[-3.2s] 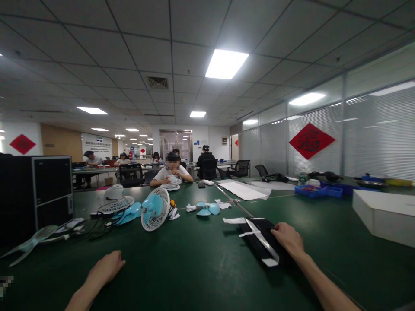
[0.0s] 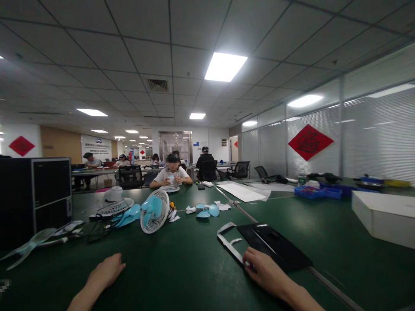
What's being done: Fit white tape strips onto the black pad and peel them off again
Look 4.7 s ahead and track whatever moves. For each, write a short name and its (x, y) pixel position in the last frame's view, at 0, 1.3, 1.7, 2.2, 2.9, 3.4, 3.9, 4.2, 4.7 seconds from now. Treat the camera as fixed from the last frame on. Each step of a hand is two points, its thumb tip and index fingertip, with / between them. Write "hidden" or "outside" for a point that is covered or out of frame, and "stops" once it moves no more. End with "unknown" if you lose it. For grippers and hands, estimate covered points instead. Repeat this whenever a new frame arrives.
black pad: (272, 244) (270, 246) (269, 239) (227, 242) (169, 288) (168, 295) (172, 278) stops
white tape strips: (228, 245) (230, 247) (230, 247) (230, 247) (230, 247) (230, 247) (230, 247) (230, 247) (239, 236)
left hand: (122, 263)/(120, 268) (122, 262)/(120, 268) (122, 264)/(120, 268) (137, 244)/(137, 248) (156, 283)/(161, 250) (159, 295)/(163, 263) (161, 277)/(162, 253) stops
right hand: (250, 266)/(245, 267) (273, 234)/(277, 237) (277, 227)/(281, 231) (233, 223)/(230, 223) (172, 268)/(172, 263) (172, 272)/(171, 266) (207, 245)/(204, 242) (244, 261)/(243, 251) (257, 252)/(254, 255)

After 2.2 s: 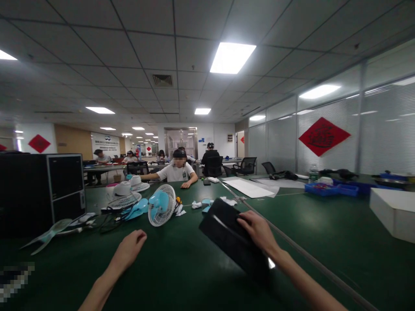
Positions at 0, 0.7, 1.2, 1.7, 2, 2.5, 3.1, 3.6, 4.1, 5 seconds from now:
black pad: (235, 238) (177, 280) (176, 286) (179, 270) stops
white tape strips: (237, 243) (237, 243) (237, 243) (237, 243) (237, 243) (247, 232) (186, 225) (171, 253) (176, 272) (175, 276)
left hand: (145, 237)/(146, 240) (164, 274)/(169, 243) (167, 285)/(170, 255) (169, 268)/(169, 245) (168, 267)/(169, 244) (168, 266)/(168, 243) (144, 218)/(152, 218) (156, 251)/(150, 261) (161, 275)/(149, 284) (157, 284)/(145, 285)
right hand: (240, 219)/(238, 219) (179, 260)/(179, 256) (179, 264)/(178, 259) (214, 240)/(210, 236) (251, 257)/(250, 247) (265, 249)/(262, 251) (217, 234)/(215, 237) (204, 253)/(201, 253) (210, 264)/(206, 264) (208, 268)/(204, 267)

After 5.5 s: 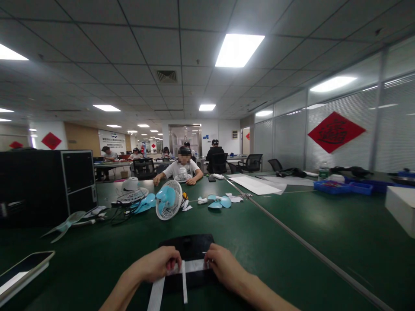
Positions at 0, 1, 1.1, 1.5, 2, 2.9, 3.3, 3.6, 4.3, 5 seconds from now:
black pad: (189, 259) (189, 259) (189, 259) (189, 259) (189, 259) (189, 259) (189, 259) (187, 259) (187, 260) (269, 233)
white tape strips: (185, 267) (184, 268) (184, 268) (184, 268) (185, 267) (184, 267) (184, 267) (184, 267) (185, 265) (260, 226)
left hand: (169, 271)/(180, 270) (171, 272)/(180, 273) (171, 272)/(179, 272) (165, 274)/(170, 273) (161, 274)/(156, 267) (150, 277)/(149, 272) (140, 246)/(138, 248) stops
right hand: (212, 263)/(204, 267) (191, 299)/(185, 292) (189, 290)/(186, 287) (189, 283)/(189, 274) (219, 265)/(210, 267) (220, 265)/(216, 265) (208, 250)/(204, 244) (190, 248)/(185, 240) (190, 240)/(188, 236) (274, 221)/(276, 228)

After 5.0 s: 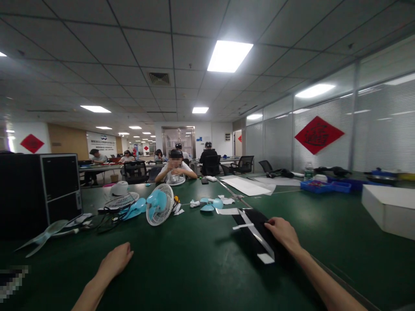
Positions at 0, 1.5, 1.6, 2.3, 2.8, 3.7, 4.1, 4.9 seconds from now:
black pad: (258, 234) (277, 242) (277, 242) (277, 242) (277, 242) (273, 242) (273, 236) (187, 275)
white tape strips: (250, 227) (263, 235) (263, 236) (263, 235) (247, 212) (233, 243) stops
right hand: (263, 222)/(265, 228) (282, 255)/(284, 259) (282, 255)/(284, 259) (281, 256)/(282, 253) (266, 222)/(265, 225) (276, 228)/(278, 229) (284, 222)/(286, 228) (189, 253)/(187, 250)

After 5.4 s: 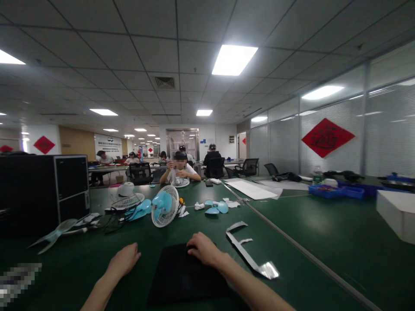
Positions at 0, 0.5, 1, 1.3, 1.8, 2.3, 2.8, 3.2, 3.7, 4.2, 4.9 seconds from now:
white tape strips: (239, 248) (239, 248) (239, 248) (241, 245) (224, 220) (191, 245) (190, 269) (189, 274) stops
left hand: (138, 253)/(136, 256) (152, 249)/(150, 247) (167, 268)/(167, 246) (170, 266)/(168, 246) (161, 230)/(162, 226) (177, 245)/(174, 256) (172, 271)/(167, 276) (174, 277)/(164, 281) (169, 277)/(162, 278) (178, 276)/(191, 277) (178, 277)/(190, 279)
right hand: (189, 252)/(187, 249) (208, 248)/(203, 238) (253, 269)/(253, 262) (259, 260)/(256, 266) (252, 237)/(248, 239) (219, 246)/(216, 247) (220, 265)/(216, 264) (218, 267)/(215, 265) (217, 270)/(215, 266) (216, 269)/(211, 269) (193, 306)/(188, 295)

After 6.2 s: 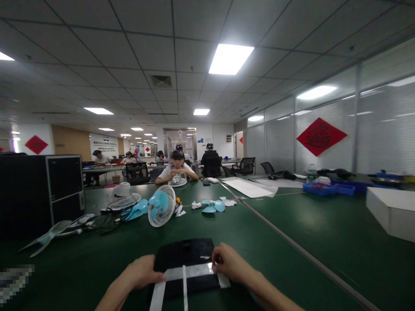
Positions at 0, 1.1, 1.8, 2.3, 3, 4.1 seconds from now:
black pad: (186, 264) (186, 266) (225, 242) (276, 247) (280, 247) (280, 247)
white tape strips: (185, 272) (185, 271) (215, 234) (267, 241) stops
left hand: (163, 277)/(156, 270) (138, 257)/(137, 258) (133, 252)/(132, 256) stops
right hand: (216, 269)/(213, 265) (192, 251)/(186, 242) (226, 225)/(225, 225) (282, 233)/(282, 236) (283, 244)/(290, 251) (288, 260)/(288, 257)

